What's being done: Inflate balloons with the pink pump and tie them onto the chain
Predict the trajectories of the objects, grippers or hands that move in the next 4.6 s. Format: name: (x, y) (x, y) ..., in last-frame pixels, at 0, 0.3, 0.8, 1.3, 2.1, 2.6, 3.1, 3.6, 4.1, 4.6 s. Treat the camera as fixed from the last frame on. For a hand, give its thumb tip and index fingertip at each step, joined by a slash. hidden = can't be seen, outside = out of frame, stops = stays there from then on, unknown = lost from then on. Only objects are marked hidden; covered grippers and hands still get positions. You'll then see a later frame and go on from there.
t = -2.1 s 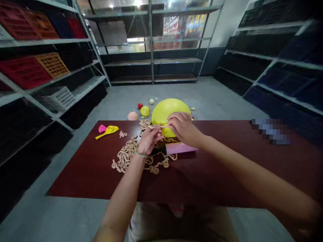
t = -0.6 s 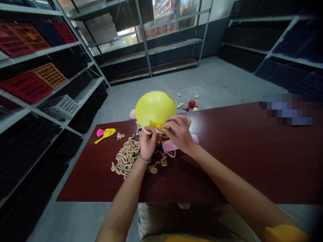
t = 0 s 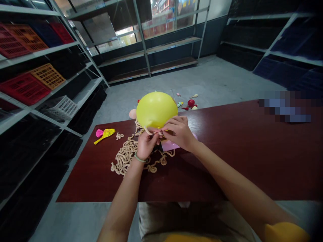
plain yellow balloon: (157, 110) (157, 110) (160, 110) (157, 110) (154, 64) (180, 104) stops
yellow Hello Kitty balloon: (108, 132) (108, 132) (108, 132) (108, 132) (108, 132) (108, 132) (108, 132) (108, 134) (130, 130) (175, 127)
short beige cord: (153, 132) (153, 131) (153, 129) (148, 128) (140, 123) (138, 124) hidden hidden hidden hidden
left hand: (159, 134)/(159, 132) (158, 131)/(158, 131) (154, 128)/(154, 130) (153, 126)/(152, 128) (137, 122)/(137, 121) (141, 124)/(143, 124) (112, 132)/(113, 130) (104, 143)/(104, 142) (121, 130)/(121, 132) (165, 130)/(165, 127)
right hand: (161, 130)/(162, 132) (165, 129)/(166, 131) (169, 128)/(168, 130) (164, 130)/(164, 113) (170, 107)/(162, 99) (171, 134)/(169, 133) (165, 149)/(162, 141) (133, 149)/(131, 146) (138, 135)/(131, 125) (179, 119)/(179, 117)

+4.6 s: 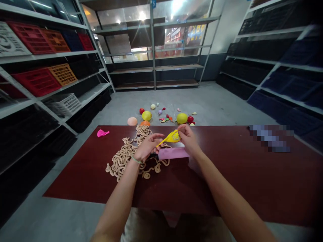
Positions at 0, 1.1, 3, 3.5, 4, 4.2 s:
yellow Hello Kitty balloon: (173, 137) (138, 130) (129, 130) (111, 123) (124, 127) (116, 126)
pink hand pump: (170, 154) (166, 154) (163, 140) (165, 143) (160, 146) (161, 145)
left hand: (164, 139)/(164, 136) (140, 129)/(142, 125) (137, 121)/(140, 125) (121, 119)/(121, 123) (136, 128)/(140, 129) (129, 128)/(131, 131)
right hand: (177, 131)/(178, 129) (169, 158)/(165, 148) (167, 146)/(165, 134) (170, 149)/(168, 137) (166, 150)/(164, 139) (168, 150)/(168, 142)

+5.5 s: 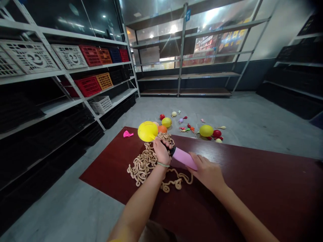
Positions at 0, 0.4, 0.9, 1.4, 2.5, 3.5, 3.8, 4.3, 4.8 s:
yellow Hello Kitty balloon: (148, 131) (126, 132) (146, 127) (140, 131) (138, 127) (125, 138) (151, 125) (120, 131) (123, 125)
pink hand pump: (184, 158) (196, 157) (186, 157) (187, 159) (192, 158) (192, 157) (186, 158) (190, 158) (196, 157)
left hand: (160, 137)/(161, 140) (146, 135)/(146, 138) (159, 137)/(160, 141) (160, 137)/(165, 139) (152, 135)/(155, 138) (148, 135)/(151, 139) (159, 137)/(161, 140) (149, 135)/(151, 138) (147, 134)/(150, 137)
right hand: (189, 164)/(190, 153) (202, 162)/(201, 152) (193, 164)/(194, 153) (191, 166)/(194, 155) (199, 164)/(201, 154) (196, 163)/(198, 153) (191, 165)/(192, 155) (194, 163)/(196, 154) (202, 161)/(203, 152)

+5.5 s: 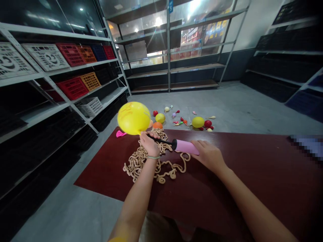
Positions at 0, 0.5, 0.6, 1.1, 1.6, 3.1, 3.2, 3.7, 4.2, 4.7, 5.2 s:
yellow Hello Kitty balloon: (134, 118) (126, 126) (137, 118) (116, 142) (127, 128) (117, 130) (117, 136) (126, 118) (120, 123) (115, 134) (122, 116)
pink hand pump: (185, 147) (177, 151) (179, 149) (183, 148) (191, 145) (189, 146) (186, 147) (183, 148) (179, 151) (184, 149) (184, 148)
left hand: (143, 130)/(147, 134) (149, 133)/(153, 136) (149, 132)/(152, 136) (148, 133)/(150, 135) (142, 132)/(145, 134) (137, 133)/(137, 134) (139, 133)/(139, 135) (143, 131)/(145, 134) (152, 133)/(154, 136) (142, 133)/(144, 135) (143, 132)/(146, 135)
right hand: (193, 151)/(192, 143) (183, 155)/(183, 146) (184, 155)/(184, 145) (189, 153)/(190, 146) (199, 149)/(196, 141) (197, 150)/(195, 142) (193, 152)/(192, 143) (190, 154)/(188, 144) (184, 157)/(183, 145) (190, 154)/(188, 145) (190, 154)/(189, 144)

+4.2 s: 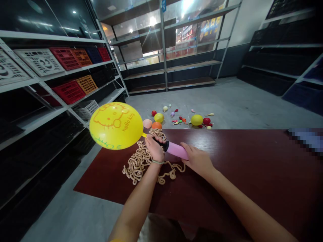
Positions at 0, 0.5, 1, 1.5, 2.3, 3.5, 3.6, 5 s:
yellow Hello Kitty balloon: (116, 126) (112, 137) (119, 119) (113, 125) (106, 121) (197, 121) (194, 124) (178, 109)
pink hand pump: (177, 151) (182, 149) (183, 148) (177, 152) (184, 152) (182, 157) stops
left hand: (149, 134)/(152, 137) (140, 135)/(142, 137) (141, 133)/(143, 136) (149, 135)/(151, 137) (131, 130)/(136, 133) (175, 143)/(175, 144) (175, 142)/(174, 143) (161, 131)/(161, 132)
right hand: (184, 157)/(181, 145) (189, 154)/(187, 144) (189, 153)/(187, 143) (179, 159)/(179, 144) (189, 157)/(185, 145) (178, 142)/(169, 132) (177, 142)/(169, 133) (177, 137)/(163, 137)

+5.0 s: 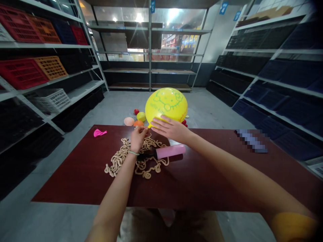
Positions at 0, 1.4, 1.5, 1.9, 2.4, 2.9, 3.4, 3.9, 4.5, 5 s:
yellow Hello Kitty balloon: (167, 108) (166, 121) (169, 123) (170, 126) (164, 120) (156, 117) (141, 114) (146, 114) (160, 120) (163, 118)
short beige cord: hidden (170, 122) (164, 119) (147, 120) (146, 129) (150, 129) (150, 129) (153, 125) (144, 117) (148, 128)
right hand: (164, 133)/(152, 133) (168, 109)/(165, 111) (164, 103)/(162, 105) (151, 114)/(151, 117) (153, 125)/(153, 128) (156, 130)/(155, 131) (152, 127)/(151, 127) (164, 121)/(163, 123) (148, 104)/(148, 105) (154, 126)/(153, 128)

